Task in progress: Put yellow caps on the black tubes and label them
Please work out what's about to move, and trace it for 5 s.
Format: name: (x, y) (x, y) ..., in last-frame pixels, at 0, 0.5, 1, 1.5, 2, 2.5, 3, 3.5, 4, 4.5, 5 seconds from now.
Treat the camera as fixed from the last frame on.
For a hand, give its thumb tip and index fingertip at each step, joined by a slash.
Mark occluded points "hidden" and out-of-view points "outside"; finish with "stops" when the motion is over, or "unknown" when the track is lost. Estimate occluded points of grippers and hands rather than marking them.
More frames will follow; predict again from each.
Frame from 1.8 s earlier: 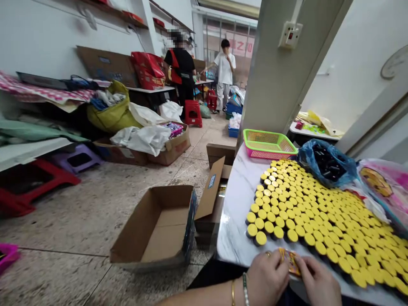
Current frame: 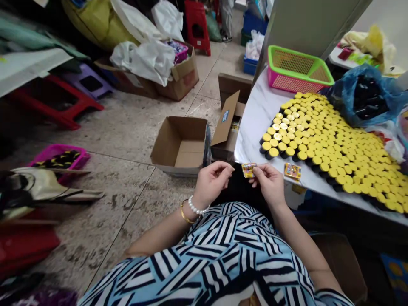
yellow printed label sleeve: (249, 170) (241, 180) (237, 181) (239, 191) (246, 185) (243, 183) (238, 184) (237, 176) (249, 166) (251, 168) (256, 170)
black tube with yellow cap: (273, 153) (273, 153) (273, 153) (273, 153) (273, 153) (273, 153) (273, 153) (270, 153) (266, 168) (263, 170) (261, 172)
left hand: (233, 167)/(234, 171) (237, 181)/(239, 180) (238, 182)/(238, 176) (238, 186)/(234, 188) (236, 179)/(237, 179) (240, 184)/(240, 186) (241, 187)/(240, 186) (236, 175)/(237, 177) (249, 165)/(249, 164) (251, 166)/(250, 167) (247, 165)/(246, 161)
right hand: (254, 167)/(252, 170) (247, 180)/(247, 181) (239, 183)/(241, 176) (240, 186)/(246, 175) (245, 184)/(244, 188) (241, 186)/(243, 194) (247, 186)/(247, 191) (266, 154)/(270, 152) (270, 171)/(270, 162) (265, 173)/(265, 165) (261, 179)/(266, 168)

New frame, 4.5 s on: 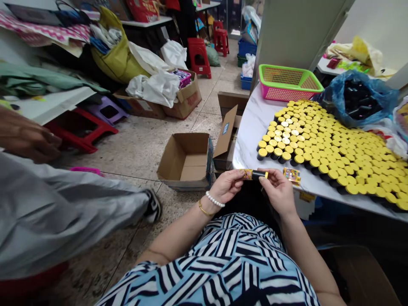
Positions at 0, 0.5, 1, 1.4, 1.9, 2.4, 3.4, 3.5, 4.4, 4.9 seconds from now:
yellow printed label sleeve: (247, 174) (252, 176) (245, 190) (249, 191) (248, 192) (246, 190) (251, 195) (253, 195) (223, 201) (226, 208)
black tube with yellow cap: (259, 175) (257, 177) (248, 190) (253, 191) (252, 192) (250, 191) (254, 195) (256, 196) (229, 205) (231, 210)
left hand: (246, 173)/(247, 174) (242, 171)/(243, 168) (252, 196)/(253, 186) (255, 197)/(258, 187) (253, 198)/(256, 190) (250, 190)/(250, 189) (256, 198)/(257, 192) (256, 196)/(258, 191) (234, 208)/(228, 201) (226, 195)/(228, 197)
right hand: (260, 178)/(261, 171) (257, 185)/(262, 174) (256, 197)/(254, 189) (255, 198)/(257, 189) (252, 199)/(256, 191) (255, 197)/(255, 190) stops

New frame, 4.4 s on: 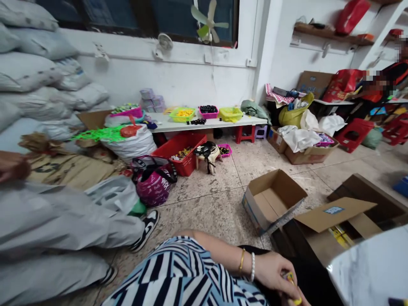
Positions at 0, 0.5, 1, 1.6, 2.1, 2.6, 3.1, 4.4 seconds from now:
yellow printed label sleeve: (291, 280) (291, 293) outside outside outside outside outside outside
black tube with yellow cap: (295, 296) (296, 304) outside outside outside outside outside outside
left hand: outside/(293, 289) (300, 280)/(293, 281) outside/(299, 303) outside outside outside outside (310, 303)/outside

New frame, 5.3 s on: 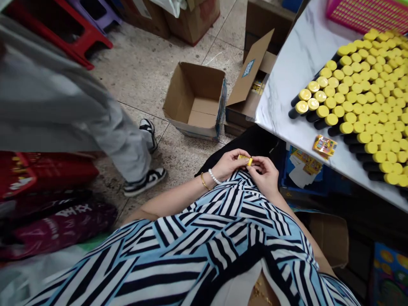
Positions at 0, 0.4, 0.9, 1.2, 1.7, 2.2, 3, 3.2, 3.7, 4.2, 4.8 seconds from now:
yellow printed label sleeve: (244, 159) (247, 162) (247, 163) (247, 164) (247, 163) (247, 161) (286, 125) (282, 119) (274, 122) (278, 120) (274, 120)
black tube with yellow cap: (249, 161) (250, 162) (251, 168) (249, 163) (250, 164) (251, 161) (293, 125) (287, 116) (279, 120) (284, 119) (279, 119)
left hand: (250, 161)/(249, 157) (250, 161)/(249, 160) (259, 160)/(252, 163) (253, 155)/(249, 159) (253, 163)/(250, 162) (250, 161)/(246, 158) (293, 135)/(299, 120) (285, 123)/(292, 111) (280, 126)/(279, 115) (282, 125)/(282, 115) (278, 125)/(279, 118)
right hand: (250, 167)/(252, 160) (254, 165)/(253, 158) (255, 162)/(255, 163) (256, 162)/(252, 157) (255, 161)/(253, 161) (257, 159)/(253, 156) (292, 133)/(300, 112) (285, 122)/(291, 106) (282, 124)/(288, 109) (289, 121)/(295, 110) (281, 122)/(283, 106)

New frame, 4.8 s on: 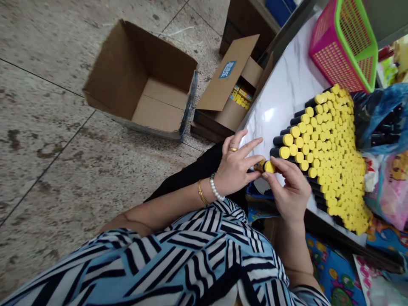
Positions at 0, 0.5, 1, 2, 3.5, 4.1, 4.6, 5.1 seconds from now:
yellow printed label sleeve: (259, 166) (259, 167) (260, 167) (259, 166) hidden (263, 171) stops
black tube with yellow cap: (265, 167) (264, 167) (265, 166) (264, 166) (272, 169) (269, 171) (269, 176) (263, 174)
left hand: (262, 170)/(263, 161) (261, 170)/(264, 160) (265, 171)/(264, 163) (265, 172)/(264, 160) (271, 172)/(277, 161) (267, 178)/(272, 165) (270, 182)/(269, 171) (264, 175)/(265, 170)
right hand: (267, 173)/(273, 159) (266, 173)/(269, 160) (267, 172)/(270, 159) (269, 174)/(272, 160) (268, 175)/(276, 161) (269, 179)/(275, 163) (279, 161)/(272, 176) (269, 158)/(266, 170)

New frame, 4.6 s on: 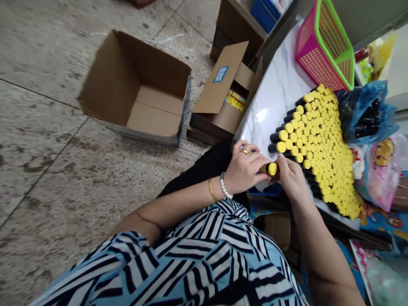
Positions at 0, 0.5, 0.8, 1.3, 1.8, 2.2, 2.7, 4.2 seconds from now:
yellow printed label sleeve: (264, 169) (263, 167) (263, 166) (265, 168) (281, 186) (289, 224) (339, 255) (328, 247)
black tube with yellow cap: (270, 169) (264, 167) (268, 166) (270, 168) (285, 189) (293, 227) (341, 259) (332, 249)
left hand: (272, 174)/(270, 164) (266, 168)/(266, 164) (270, 168)/(267, 162) (267, 171)/(270, 164) (276, 197)/(295, 178) (290, 233)/(294, 216) (333, 262)/(323, 255) (329, 251)/(323, 224)
right hand: (278, 155)/(272, 169) (269, 152)/(267, 164) (271, 149)/(267, 164) (271, 149)/(263, 164) (279, 199)/(285, 185) (291, 232)/(300, 221) (331, 264)/(351, 258) (328, 255)/(349, 253)

